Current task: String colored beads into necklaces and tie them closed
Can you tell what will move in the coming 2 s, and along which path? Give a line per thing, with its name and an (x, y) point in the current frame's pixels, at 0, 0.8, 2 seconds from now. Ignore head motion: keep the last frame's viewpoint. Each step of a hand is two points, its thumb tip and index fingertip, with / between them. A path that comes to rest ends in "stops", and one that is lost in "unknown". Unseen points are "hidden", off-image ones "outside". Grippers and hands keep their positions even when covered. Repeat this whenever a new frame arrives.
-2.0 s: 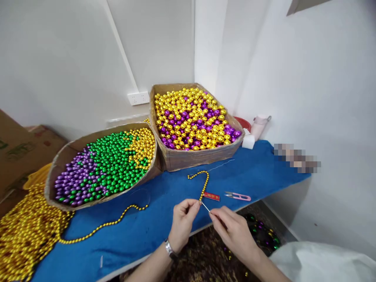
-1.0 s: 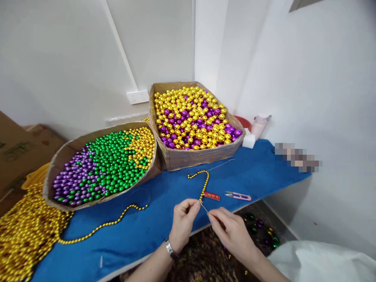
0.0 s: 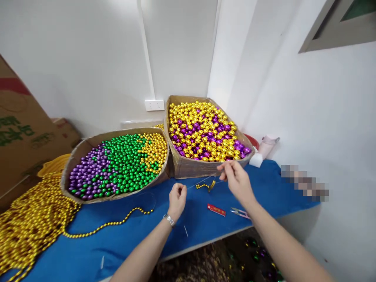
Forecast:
long beading needle: (214, 175) (179, 167) (166, 188)
short gold bead strand with thread: (207, 186) (214, 179) (214, 179)
left hand: (184, 187)/(185, 191) (145, 180)/(151, 179) (150, 171)/(152, 173)
right hand: (224, 165)/(220, 168) (183, 180)/(179, 178) (181, 199)/(175, 196)

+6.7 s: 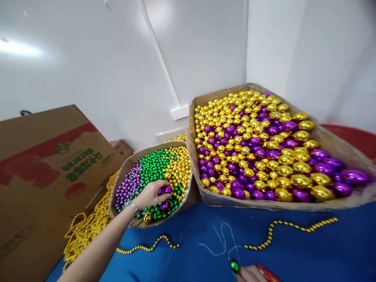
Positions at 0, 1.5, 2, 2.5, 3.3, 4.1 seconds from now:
long beading needle: hidden hidden hidden hidden (175, 249) (177, 260)
small green bead: hidden hidden hidden hidden (183, 261) (184, 270)
large gold bead: hidden hidden hidden (153, 203) (151, 237) (154, 249)
large purple bead: (168, 190) hidden (173, 198) stops
left hand: (170, 193)/(171, 186) (230, 188)/(236, 182) (162, 187)/(165, 182) (155, 208)/(157, 195) (153, 247)/(159, 228) (156, 261)/(158, 230)

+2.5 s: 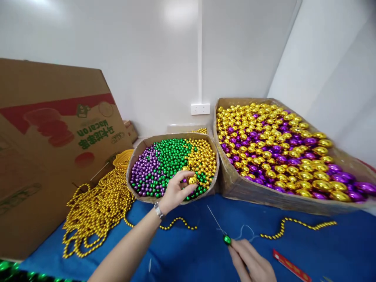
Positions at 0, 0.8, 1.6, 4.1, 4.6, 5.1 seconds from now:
long beading needle: hidden (210, 225) (210, 236) hidden hidden (191, 228)
small green bead: hidden (221, 236) (219, 245) hidden hidden (211, 253)
large gold bead: (192, 181) (194, 210) (194, 222) hidden hidden (201, 240)
left hand: (195, 185)/(195, 175) (197, 219)/(202, 203) (201, 231)/(195, 206) (156, 184)/(157, 180) (157, 191)/(160, 187) (171, 199)/(175, 196)

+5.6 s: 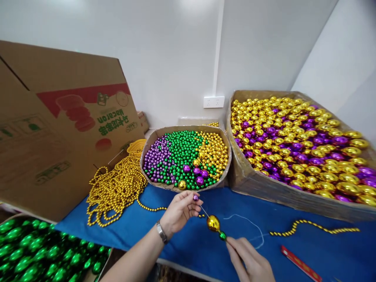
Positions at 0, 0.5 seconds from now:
long beading needle: (206, 214) (232, 238)
large gold bead: (213, 224) (220, 227)
small purple bead: (196, 197) (215, 219)
left hand: (195, 195)/(198, 195) (214, 216)/(214, 215)
right hand: (231, 248)/(223, 237) (235, 241)/(229, 234)

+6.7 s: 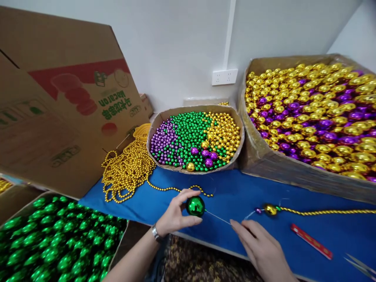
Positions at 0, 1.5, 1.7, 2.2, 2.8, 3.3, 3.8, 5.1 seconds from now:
long beading needle: (218, 217) (205, 198) (211, 199) (214, 198) (217, 196) (219, 194) (231, 190) hidden
extra-large green bead: (195, 207) (215, 211) (224, 213) (227, 213) (230, 213) (232, 212) (245, 210) (236, 212)
small gold bead: hidden hidden hidden hidden hidden hidden (238, 143) (237, 207)
left hand: (201, 221)/(201, 194) (218, 226)/(215, 192) (200, 182)/(200, 172) (175, 150)/(177, 148) (182, 157)/(184, 155) (219, 151)/(220, 149) (228, 150)/(229, 147) (230, 194)/(229, 198)
right hand: (243, 231)/(231, 222) (231, 228)/(227, 214) (235, 227)/(234, 211) unknown

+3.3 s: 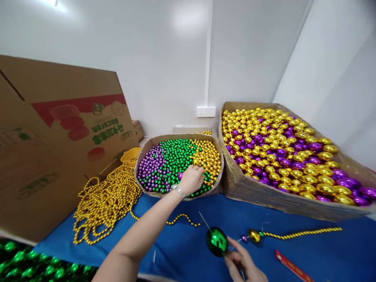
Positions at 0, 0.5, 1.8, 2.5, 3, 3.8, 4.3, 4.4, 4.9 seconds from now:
long beading needle: (205, 222) (216, 216) hidden (228, 199) (218, 214) (214, 227) (218, 234) (209, 216) (213, 214)
extra-large green bead: (217, 241) (228, 237) (221, 242) (239, 242) stops
small gold bead: hidden (214, 171) (216, 232) (241, 255) stops
large purple bead: (199, 181) (199, 181) (199, 181) (200, 184) (200, 187) (199, 205) (209, 219) (218, 231) (224, 231)
left hand: (203, 176)/(204, 174) (210, 175)/(212, 173) (214, 220)/(214, 225) (205, 184)/(205, 178) (198, 183)/(201, 178) (200, 203)/(202, 195) (212, 227)/(212, 207) (208, 214)/(209, 200) (204, 187)/(207, 187)
right hand: (229, 257)/(228, 238) (238, 255)/(238, 235) (232, 253)/(227, 232) (236, 220)/(228, 216) (233, 243)/(226, 234) (231, 253)/(222, 240) (230, 253)/(221, 243) (231, 253)/(223, 243) (234, 252)/(227, 244)

